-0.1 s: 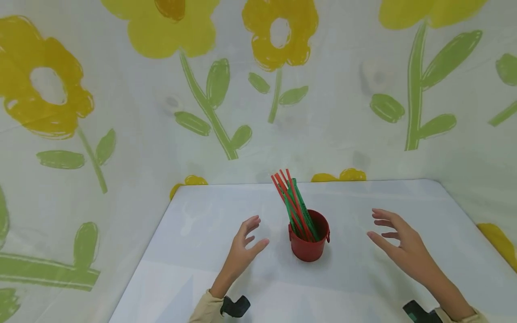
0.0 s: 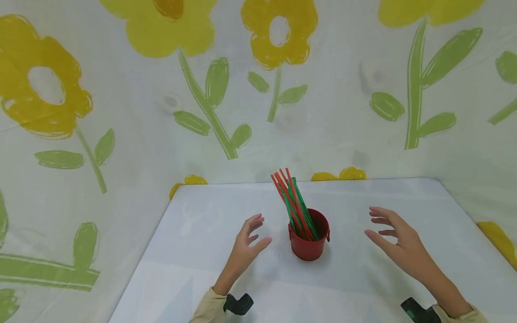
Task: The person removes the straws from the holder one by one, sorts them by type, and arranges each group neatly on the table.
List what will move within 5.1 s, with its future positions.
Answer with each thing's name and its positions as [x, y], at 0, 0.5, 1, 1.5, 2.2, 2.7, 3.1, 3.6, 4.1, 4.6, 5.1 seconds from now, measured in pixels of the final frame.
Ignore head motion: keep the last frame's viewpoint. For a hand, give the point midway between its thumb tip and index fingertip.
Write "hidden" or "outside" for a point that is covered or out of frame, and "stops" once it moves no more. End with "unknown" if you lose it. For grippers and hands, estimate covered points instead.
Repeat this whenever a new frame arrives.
red wrapped straw: [300, 207] [300, 207] [300, 207] [300, 207] [300, 207] [301, 206] [312, 193] [327, 181] [341, 180] [344, 190] [344, 203]
left hand: [264, 227] [279, 225] [295, 222] [304, 225] stops
right hand: [366, 220] [350, 217] [331, 212] [313, 208] [297, 209] [300, 205] [311, 193] [328, 174] [341, 172] [344, 179] [342, 190]

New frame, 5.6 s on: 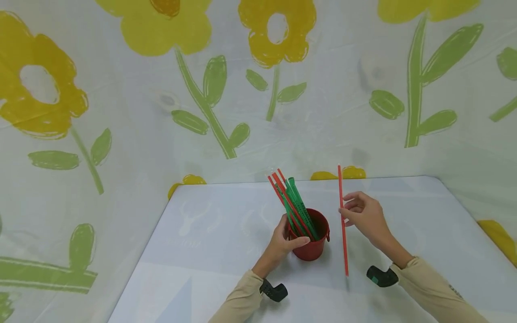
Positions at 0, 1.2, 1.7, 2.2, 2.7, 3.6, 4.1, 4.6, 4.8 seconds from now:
red wrapped straw: [343, 219] [335, 235] [335, 241] stops
right hand: [340, 205] [331, 220] [331, 227] [331, 228] [332, 221] [323, 201] [309, 198] [293, 200] [290, 202]

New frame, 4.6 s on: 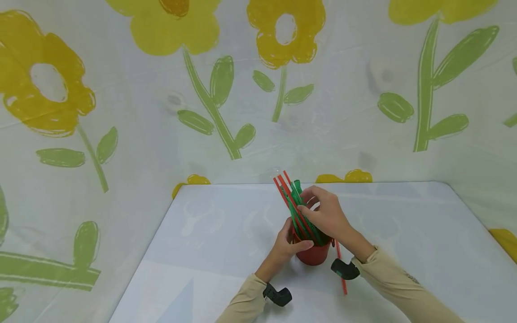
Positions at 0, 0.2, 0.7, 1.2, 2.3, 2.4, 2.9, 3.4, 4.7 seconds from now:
red wrapped straw: [297, 211] [297, 211] [296, 209] [298, 209] [313, 202] [314, 200] [320, 194] [329, 188] [359, 188]
right hand: [299, 203] [295, 204] [293, 207] [295, 209] [311, 193] [312, 192] [320, 184] [331, 176] [362, 169]

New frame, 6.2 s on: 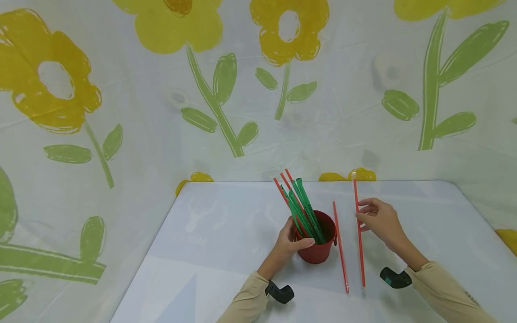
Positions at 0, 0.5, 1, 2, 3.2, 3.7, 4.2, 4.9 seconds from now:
red wrapped straw: [359, 231] [356, 241] [352, 245] stops
right hand: [357, 209] [351, 219] [348, 224] [348, 227] [338, 206] [321, 204] [303, 207] [291, 210]

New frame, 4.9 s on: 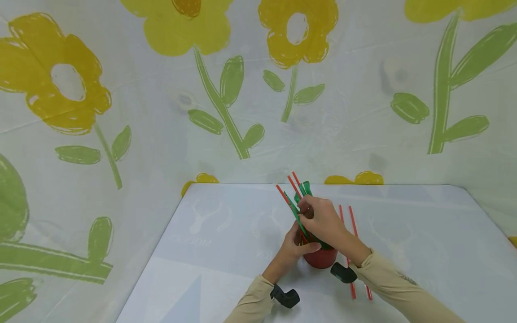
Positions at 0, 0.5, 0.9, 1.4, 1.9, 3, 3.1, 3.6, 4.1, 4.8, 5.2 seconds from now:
red wrapped straw: [297, 216] [299, 215] [298, 214] [300, 212] [310, 209] [345, 184] [348, 182] [359, 183] [369, 192] [371, 212] [373, 222]
right hand: [298, 213] [295, 214] [296, 214] [297, 213] [307, 203] [348, 172] [350, 171] [362, 168] [373, 173] [370, 187] [369, 196]

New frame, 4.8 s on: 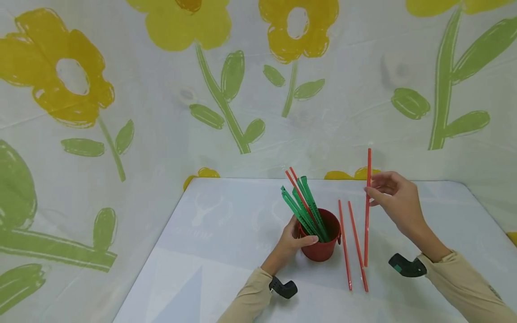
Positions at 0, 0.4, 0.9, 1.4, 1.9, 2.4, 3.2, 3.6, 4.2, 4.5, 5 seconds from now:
red wrapped straw: [368, 206] [370, 217] [370, 228] [370, 234] [369, 239] [368, 244] stops
right hand: [368, 183] [367, 191] [366, 201] [365, 209] [364, 215] [364, 222] [367, 224] [365, 220] [355, 209] [347, 206] [329, 203]

